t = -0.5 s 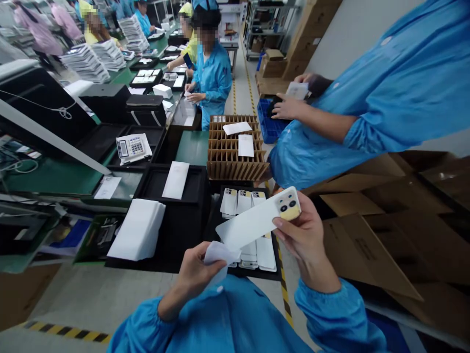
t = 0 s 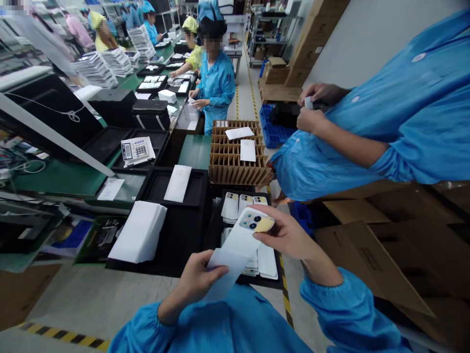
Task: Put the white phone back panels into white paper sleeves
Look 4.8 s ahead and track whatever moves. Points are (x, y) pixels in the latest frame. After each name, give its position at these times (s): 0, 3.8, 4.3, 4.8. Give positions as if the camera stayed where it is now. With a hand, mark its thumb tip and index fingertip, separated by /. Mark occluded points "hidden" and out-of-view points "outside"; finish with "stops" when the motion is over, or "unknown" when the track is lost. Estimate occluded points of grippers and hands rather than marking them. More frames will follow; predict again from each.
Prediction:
white paper sleeve: (223, 274) (177, 183) stops
white paper sleeve: (136, 230) hidden hidden (289, 334)

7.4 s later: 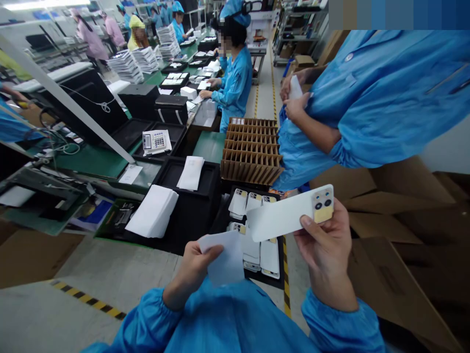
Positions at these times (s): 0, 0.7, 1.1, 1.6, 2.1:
white phone back panel: (290, 213) (259, 220) (246, 225) (223, 254) (210, 251)
white paper sleeve: (224, 257) (224, 255) (229, 262) (221, 259) (210, 253)
left hand: (221, 246)/(222, 247) (232, 257)/(231, 259) (227, 249)/(217, 267) (213, 234)/(214, 252) (197, 223)/(205, 231)
right hand: (301, 215)/(323, 196) (273, 217)/(290, 189) (259, 215)/(256, 187) (238, 253)/(220, 223) (217, 244)/(214, 232)

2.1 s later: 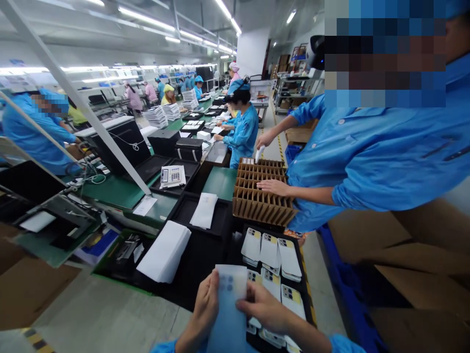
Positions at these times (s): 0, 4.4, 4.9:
white paper sleeve: (228, 309) hidden (205, 209)
white phone back panel: (294, 308) (383, 291) (318, 274)
white paper sleeve: (163, 250) hidden (267, 315)
right hand: (236, 299)/(231, 281) outside/(459, 299) (346, 282)/(361, 252)

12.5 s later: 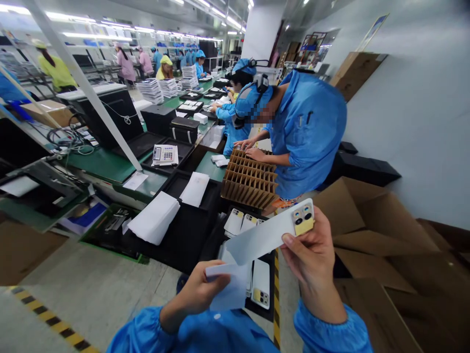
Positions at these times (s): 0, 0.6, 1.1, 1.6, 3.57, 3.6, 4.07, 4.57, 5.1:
white phone back panel: (269, 232) (264, 236) (283, 228) (263, 250) (227, 245) (227, 245) (221, 261) (206, 249) hidden
white paper sleeve: (230, 284) (230, 295) (242, 351) (233, 291) hidden hidden (220, 260) (207, 251) (196, 186)
left hand: (231, 275)/(229, 284) (232, 280)/(226, 289) outside (238, 290)/(228, 305) unknown
right hand: (283, 234)/(305, 204) (276, 237)/(295, 207) (294, 232)/(321, 207) (279, 248)/(298, 218) (239, 248)/(231, 224) (239, 248)/(230, 225) (230, 266)/(222, 240) (211, 236)/(214, 226) (217, 190)/(224, 188)

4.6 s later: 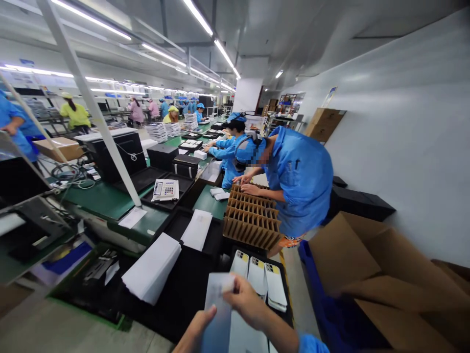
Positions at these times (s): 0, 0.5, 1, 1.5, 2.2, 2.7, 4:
white paper sleeve: (217, 314) (200, 225) stops
white phone back panel: outside outside outside outside outside (327, 325) (391, 344)
white paper sleeve: (151, 267) (151, 267) (163, 266) (181, 265) (233, 316) (236, 318) (233, 291)
left hand: (211, 310)/(223, 327) (150, 260)/(147, 253) unknown
right hand: (223, 293)/(224, 279) (222, 230)/(229, 228) outside/(285, 343) outside/(273, 318) (285, 347)/(280, 325) outside/(312, 341) outside

